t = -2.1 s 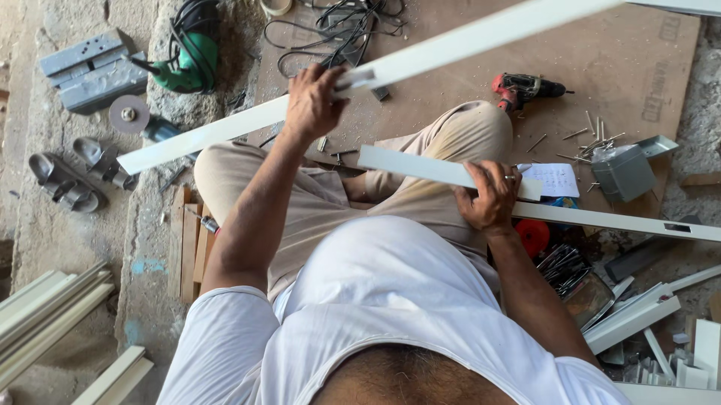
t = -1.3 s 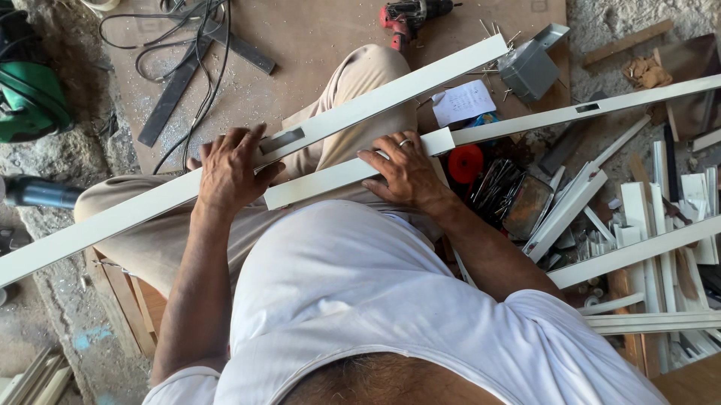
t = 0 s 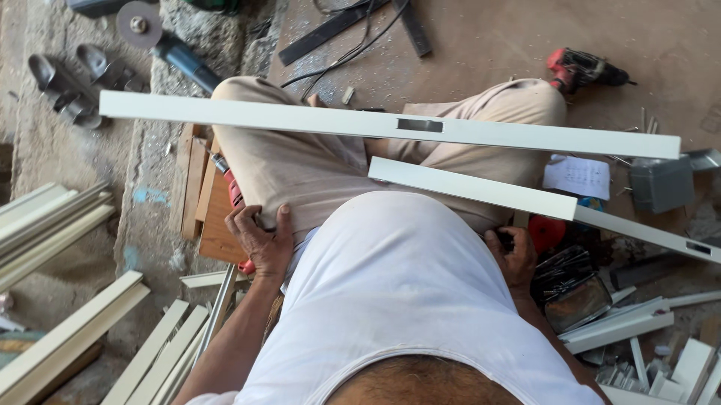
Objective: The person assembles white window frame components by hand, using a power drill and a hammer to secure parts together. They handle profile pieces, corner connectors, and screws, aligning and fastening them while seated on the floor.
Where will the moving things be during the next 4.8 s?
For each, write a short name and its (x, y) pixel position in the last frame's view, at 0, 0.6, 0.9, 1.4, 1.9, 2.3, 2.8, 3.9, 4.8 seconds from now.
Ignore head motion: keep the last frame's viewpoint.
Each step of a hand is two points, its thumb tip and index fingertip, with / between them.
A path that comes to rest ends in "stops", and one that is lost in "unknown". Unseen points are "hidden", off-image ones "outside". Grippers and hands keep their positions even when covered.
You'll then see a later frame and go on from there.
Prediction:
long white profile with rectangular slot: (390, 125) (390, 125) (390, 125) (390, 125) (390, 125) (390, 125) (436, 94) (429, 104) (429, 104)
left hand: (287, 210)/(257, 206) (282, 205)/(267, 203) (283, 198)/(270, 195) (278, 186)/(271, 183) (272, 193)/(260, 183) (269, 202)/(251, 203) (280, 201)/(269, 195) (288, 233)/(291, 219) (283, 236)/(297, 222)
right hand: (489, 235)/(503, 233) (499, 227)/(508, 227) (474, 153)/(485, 150) (313, 194)/(311, 181) (340, 146)/(340, 134) (369, 144)/(377, 141) (397, 108)/(403, 102) (301, 197)/(283, 188) (297, 200)/(293, 196)

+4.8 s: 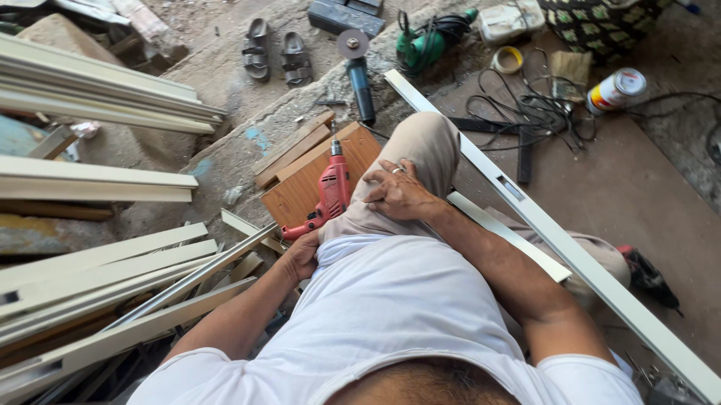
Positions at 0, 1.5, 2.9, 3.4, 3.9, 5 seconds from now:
long white profile with rectangular slot: (524, 205) (524, 205) (524, 205) (524, 205) (524, 205) (527, 181)
blue tape measure: hidden hidden (421, 169) (497, 219) (477, 234) (607, 311)
left hand: (333, 230)/(348, 229) (338, 229)/(349, 229) (412, 177)/(414, 152) (482, 218)/(489, 206) (471, 222)/(472, 213) (488, 156)/(488, 163)
right hand: (370, 210)/(368, 206) (363, 215)/(364, 212) (424, 187)/(432, 158) (501, 230)/(510, 205) (477, 233)/(481, 209) (597, 296)/(604, 302)

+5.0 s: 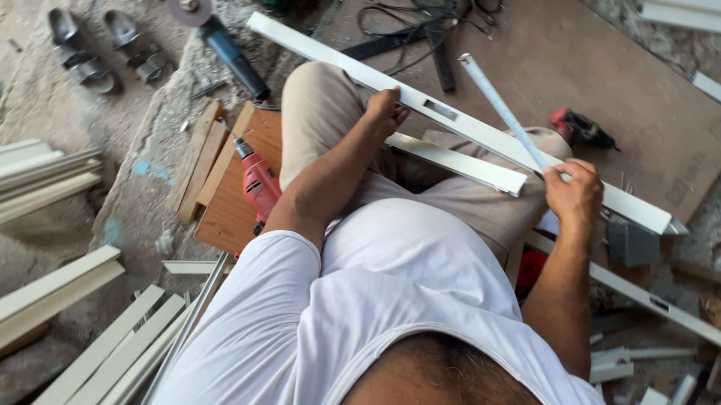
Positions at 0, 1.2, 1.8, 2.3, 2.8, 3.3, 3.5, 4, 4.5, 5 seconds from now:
long white profile with rectangular slot: (453, 118) (404, 125) (440, 135) (419, 130) (419, 133) (416, 129) (415, 130) (418, 131) (416, 129) (406, 131)
blue tape measure: (560, 180) (334, 94) (320, 90) (432, 109) (478, 153) (474, 150) (469, 155) (458, 174) (567, 228) (554, 210)
left hand: (403, 78)/(406, 84) (409, 119)/(409, 116) (407, 124)/(410, 122) (400, 130)/(403, 126) (391, 135)/(390, 109) (390, 133)/(390, 108) (387, 130)/(387, 105) (386, 130)/(387, 104) (385, 131)/(386, 105) (370, 128)/(370, 104)
right hand: (548, 170)/(555, 173) (320, 85)/(309, 84) (313, 80)/(300, 82) (423, 104)/(424, 94) (469, 144)/(477, 143) (461, 138)/(469, 141) (458, 141)/(465, 144) (445, 167)/(450, 167) (554, 213)/(557, 212) (573, 195)/(571, 192)

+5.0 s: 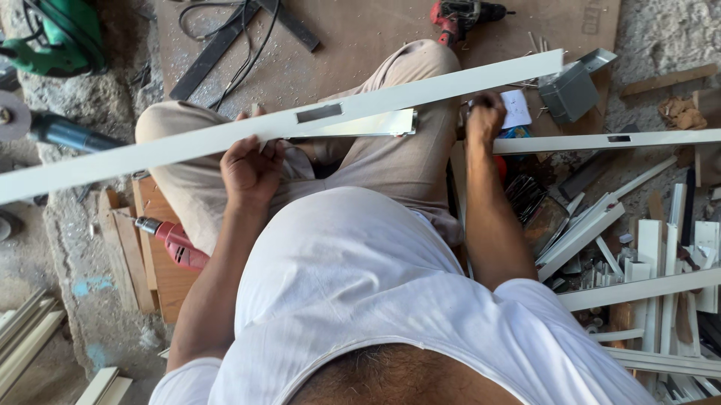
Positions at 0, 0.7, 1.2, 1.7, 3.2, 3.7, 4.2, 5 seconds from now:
long white profile with rectangular slot: (287, 123) (274, 112) (195, 159) (186, 193) (228, 155) (209, 161) (202, 164) (194, 166)
left hand: (253, 139)/(243, 113) (174, 125)/(210, 117) (87, 188)/(111, 178) (240, 171)/(217, 136) (336, 116)/(335, 102) (336, 118)/(334, 102) (340, 119)/(336, 104) (342, 114)/(340, 105)
right hand: (487, 86)/(484, 84) (400, 97)/(422, 41) (485, 36)/(483, 22) (425, 35)/(414, 27) (497, 99)/(491, 100) (434, 108)/(442, 98) (457, 80)/(455, 89) (439, 71)/(442, 37)

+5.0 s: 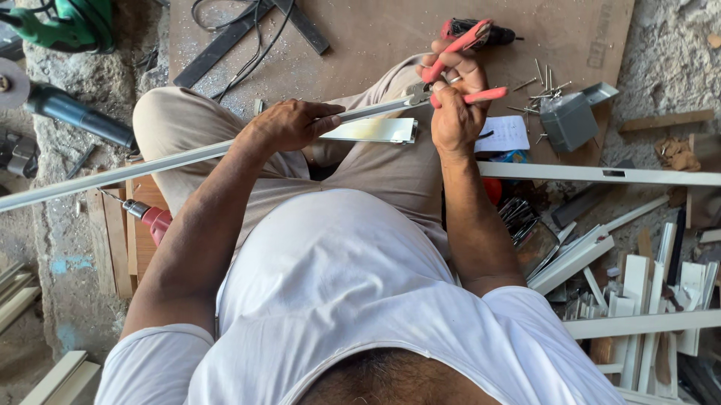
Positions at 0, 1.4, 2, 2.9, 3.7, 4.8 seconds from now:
long white profile with rectangular slot: (186, 158) (196, 156) (187, 157) (200, 158) (196, 157) (200, 151)
short white profile: (360, 130) (360, 130) (360, 130) (360, 130) (393, 118) (450, 144)
red-handled cutting pliers: (453, 77) (466, 82) (521, 83) hidden hidden hidden
left hand: (341, 121)/(341, 112) (326, 138)/(332, 111) (326, 136)/(333, 109) (328, 139)/(331, 110) (324, 126)/(326, 94) (309, 109)/(307, 77)
right hand: (440, 89)/(446, 57) (489, 84)/(510, 31) (556, 77)/(592, 42) (469, 90)/(470, 88) (465, 108)/(469, 95) (534, 158)/(547, 148)

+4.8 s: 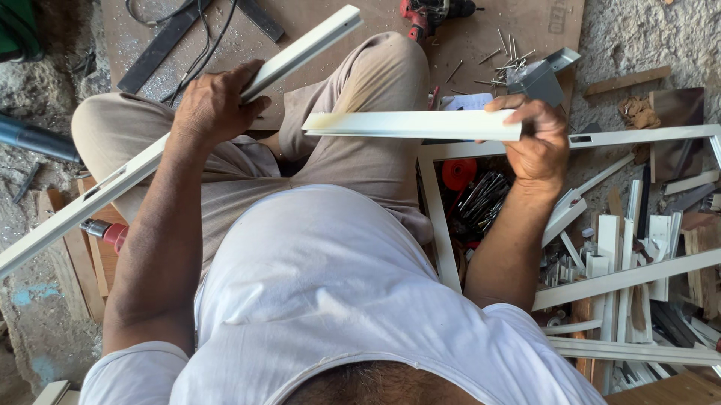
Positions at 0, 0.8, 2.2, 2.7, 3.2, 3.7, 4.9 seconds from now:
long white profile with rectangular slot: (152, 158) (144, 164) (54, 170) (47, 191) (86, 192) (90, 185) (65, 162)
short white profile: (412, 125) (391, 130) outside (262, 6) (272, 31) (262, 43) (248, 16)
left hand: (266, 101)/(259, 67) (269, 107)/(257, 63) (189, 86)/(137, 21) (131, 109)/(78, 68) (191, 115)/(144, 87) (247, 55)/(216, 30) (229, 33)/outside
right hand: (499, 131)/(510, 119) (490, 158)/(482, 149) outside (258, 29)/outside (259, 46)/(260, 18) (259, 60)/(241, 11) (245, 26)/outside

